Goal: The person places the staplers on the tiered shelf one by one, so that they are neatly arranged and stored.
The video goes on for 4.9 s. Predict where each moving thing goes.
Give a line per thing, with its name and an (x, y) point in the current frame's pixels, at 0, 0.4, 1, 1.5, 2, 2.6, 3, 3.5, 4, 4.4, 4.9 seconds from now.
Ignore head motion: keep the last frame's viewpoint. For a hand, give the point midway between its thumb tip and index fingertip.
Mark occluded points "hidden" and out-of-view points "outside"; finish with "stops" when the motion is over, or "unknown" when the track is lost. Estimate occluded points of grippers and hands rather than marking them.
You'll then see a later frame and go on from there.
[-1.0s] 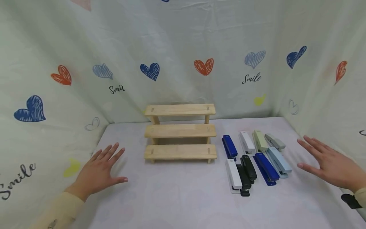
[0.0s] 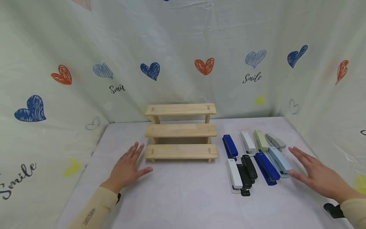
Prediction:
light blue stapler: (280, 162) (280, 162) (280, 162) (280, 161) (280, 161) (278, 161) (279, 161) (278, 161) (279, 161) (280, 161) (287, 158)
left hand: (144, 158) (148, 158) (150, 157) (152, 156) (149, 153) unknown
right hand: (289, 161) (286, 164) (282, 163) (280, 164) (279, 163) (279, 164) (280, 164) (278, 166) (279, 165) (281, 165) (287, 162)

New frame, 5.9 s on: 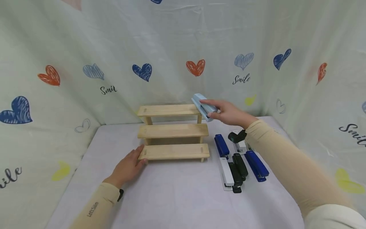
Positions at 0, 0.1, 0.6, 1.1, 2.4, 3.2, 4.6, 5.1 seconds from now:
light blue stapler: (204, 107) (199, 106) (180, 105) (170, 109) (154, 109) stops
right hand: (203, 108) (196, 106) (175, 105) (165, 108) (148, 107) (145, 107) (177, 105) (230, 102)

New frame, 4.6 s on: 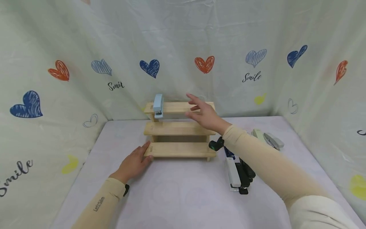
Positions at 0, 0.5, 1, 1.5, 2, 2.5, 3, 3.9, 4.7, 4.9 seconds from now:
grey stapler: (274, 141) (274, 141) (274, 141) (274, 141) (274, 142) (273, 143) (274, 143) (276, 142) (282, 136) (282, 134)
right hand: (184, 103) (240, 101) (276, 120) (281, 135) (275, 139) (273, 142) (273, 142) (276, 139) (283, 133) (284, 129)

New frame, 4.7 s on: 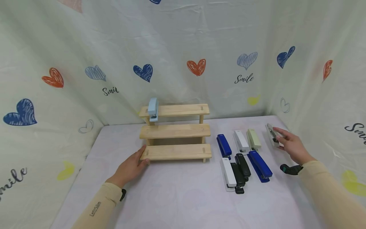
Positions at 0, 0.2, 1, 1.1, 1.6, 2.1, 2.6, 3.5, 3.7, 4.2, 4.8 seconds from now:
grey stapler: (273, 135) (273, 132) (237, 98) (229, 96) (191, 104) (178, 108) (175, 111) stops
right hand: (276, 132) (276, 128) (237, 95) (228, 94) (188, 100) (175, 102) (169, 105) (168, 108) (167, 107) (167, 106) (170, 105)

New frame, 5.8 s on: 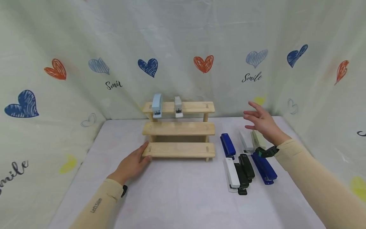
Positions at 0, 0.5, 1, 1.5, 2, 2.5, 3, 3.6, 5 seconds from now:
large dark blue stapler: (264, 168) (264, 168) (264, 168) (264, 168) (264, 169) (265, 171) (268, 172) (270, 173) (275, 173)
right hand: (247, 107) (268, 124) (272, 146) (269, 156) (265, 161) (262, 166) (262, 170) (262, 172) (266, 170)

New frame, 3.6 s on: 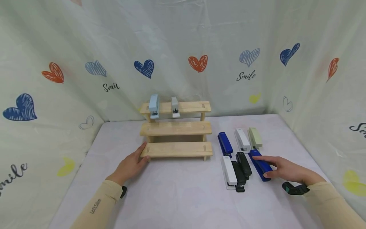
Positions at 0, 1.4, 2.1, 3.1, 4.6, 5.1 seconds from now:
large dark blue stapler: (261, 165) (265, 163) (260, 140) (207, 103) (197, 103) (197, 104)
right hand: (258, 169) (263, 167) (259, 143) (203, 101) (190, 101) (190, 101)

